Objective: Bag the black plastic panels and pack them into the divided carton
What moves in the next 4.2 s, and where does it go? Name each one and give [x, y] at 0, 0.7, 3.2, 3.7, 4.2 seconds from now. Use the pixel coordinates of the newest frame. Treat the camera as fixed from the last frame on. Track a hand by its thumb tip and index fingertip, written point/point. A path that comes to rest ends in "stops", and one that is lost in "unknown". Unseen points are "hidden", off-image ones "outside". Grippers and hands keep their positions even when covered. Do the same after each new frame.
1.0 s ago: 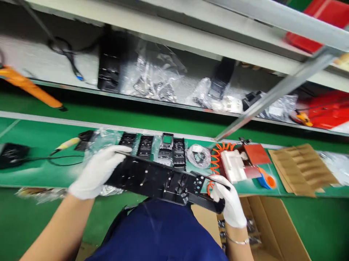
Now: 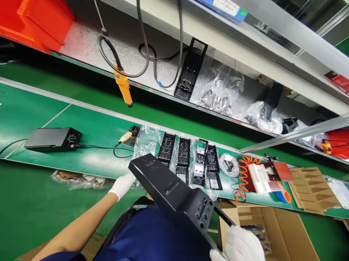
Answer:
long black plastic panel: [177, 197] [190, 191] [191, 152] [191, 160] [190, 168]
clear plastic bag: [145, 147] [145, 154] [192, 141] [194, 155] [195, 168]
left hand: [136, 180]/[138, 175] [162, 170]/[162, 171] [205, 190]/[201, 194] [195, 192]/[194, 190] [222, 190]/[218, 179]
right hand: [212, 246]/[218, 250] [230, 233]/[227, 221] unknown

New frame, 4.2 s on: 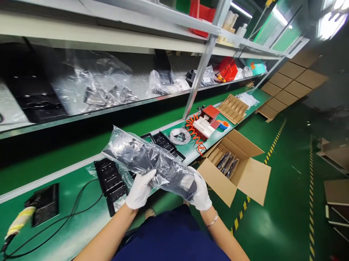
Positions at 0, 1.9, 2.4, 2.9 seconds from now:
long black plastic panel: [153, 165] hidden [220, 157] [220, 157]
clear plastic bag: [150, 164] hidden [220, 157] [220, 157]
left hand: [155, 167]/[154, 161] [196, 160]/[191, 165] unknown

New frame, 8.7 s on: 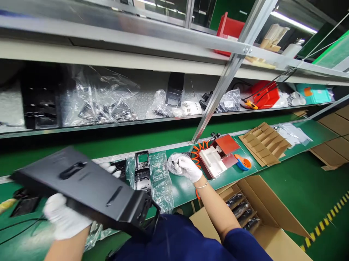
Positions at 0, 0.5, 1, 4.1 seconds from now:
long black plastic panel: hidden [140, 188] hidden [231, 194]
small black insert: hidden [164, 165] [152, 173] hidden
right hand: [175, 161]/[176, 164] [165, 165]/[161, 164] [150, 171]/[155, 169] [249, 217]/[244, 211]

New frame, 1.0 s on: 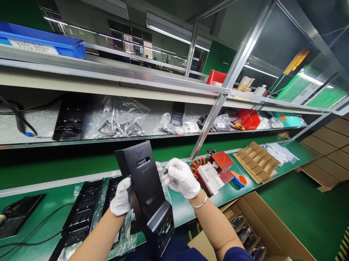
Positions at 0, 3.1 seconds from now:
right hand: [167, 167]/[167, 169] [249, 236]/[244, 230]

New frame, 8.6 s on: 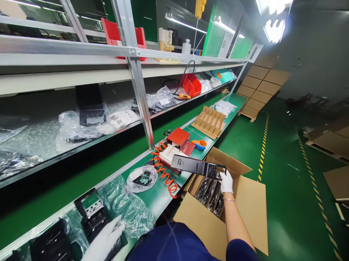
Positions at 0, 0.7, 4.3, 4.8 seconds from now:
long black plastic panel: [197, 167] [34, 198] [124, 197] [131, 191]
right hand: [220, 171]/[220, 167] [97, 220]/[104, 184] [173, 156]/[164, 149] unknown

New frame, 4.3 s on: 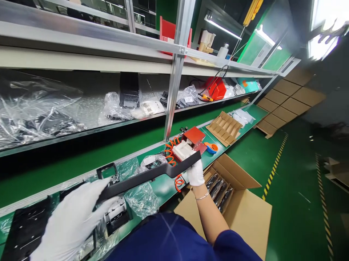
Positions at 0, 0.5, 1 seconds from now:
long black plastic panel: [150, 175] [156, 172] [134, 197]
left hand: [116, 194]/[113, 184] [84, 194]/[95, 187] [58, 203]/[74, 197]

